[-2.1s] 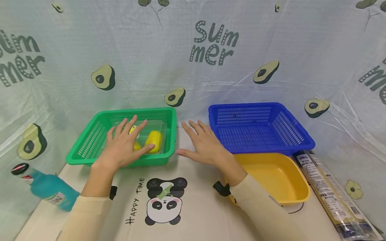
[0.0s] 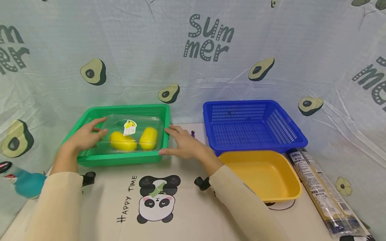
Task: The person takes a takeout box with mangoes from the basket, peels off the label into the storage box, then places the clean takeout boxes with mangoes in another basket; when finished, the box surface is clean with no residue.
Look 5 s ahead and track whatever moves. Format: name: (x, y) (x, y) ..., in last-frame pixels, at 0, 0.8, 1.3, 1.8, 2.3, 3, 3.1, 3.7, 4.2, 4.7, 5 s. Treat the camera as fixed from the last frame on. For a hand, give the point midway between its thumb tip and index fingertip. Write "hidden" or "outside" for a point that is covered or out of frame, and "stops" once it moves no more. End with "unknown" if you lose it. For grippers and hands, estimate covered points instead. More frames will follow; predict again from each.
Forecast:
clear plastic takeout box with mangoes: (131, 133) (124, 121) (131, 125) (145, 139) (164, 162) (177, 185) (177, 186) (178, 189) stops
white and yellow label sticker: (130, 127) (123, 113) (130, 118) (144, 131) (165, 155) (177, 174) (177, 175) (178, 181) stops
left hand: (105, 123) (92, 105) (97, 112) (110, 125) (130, 146) (144, 168) (145, 170) (147, 179) (151, 184) (153, 194) (153, 195)
right hand: (160, 140) (164, 145) (180, 155) (194, 160) (210, 161) (218, 176) (217, 176) (213, 180) (210, 182) (208, 184) (201, 180)

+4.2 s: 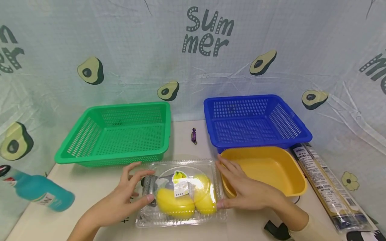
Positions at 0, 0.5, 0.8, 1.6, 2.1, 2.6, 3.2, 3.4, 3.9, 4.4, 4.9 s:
white and yellow label sticker: (180, 183) (181, 183) (180, 183) (179, 184) (178, 185) (178, 184) (178, 185) (177, 185) (178, 182) (196, 158) (224, 132)
left hand: (152, 184) (154, 194) stops
right hand: (213, 181) (210, 182) (203, 179) (180, 193) (179, 195) (180, 194) (181, 194) (180, 192) (181, 188) (204, 159) (230, 132)

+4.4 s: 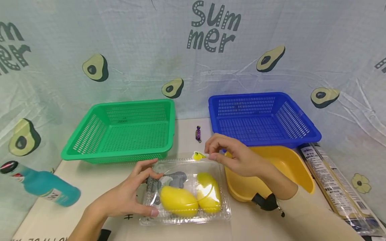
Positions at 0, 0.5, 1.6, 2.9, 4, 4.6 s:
clear plastic takeout box with mangoes: (185, 191) (185, 190) (186, 190) (186, 190) (185, 191) (172, 198)
white and yellow label sticker: (200, 157) (229, 130) (256, 160) (260, 175) stops
left hand: (158, 193) (158, 193) (158, 194) (159, 192) (152, 182) (142, 182)
right hand: (209, 158) (235, 131) (259, 160) (266, 163) (309, 130) (306, 132)

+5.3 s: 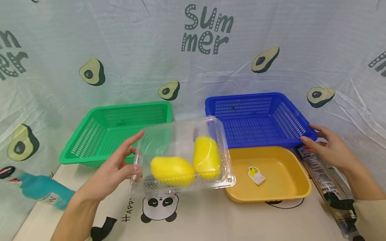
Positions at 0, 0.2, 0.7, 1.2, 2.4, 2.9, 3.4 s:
clear plastic takeout box with mangoes: (181, 157) (189, 146) (212, 125) (234, 117) (249, 125) stops
left hand: (139, 148) (149, 138) (174, 117) (200, 107) (226, 115) (229, 121) (228, 132)

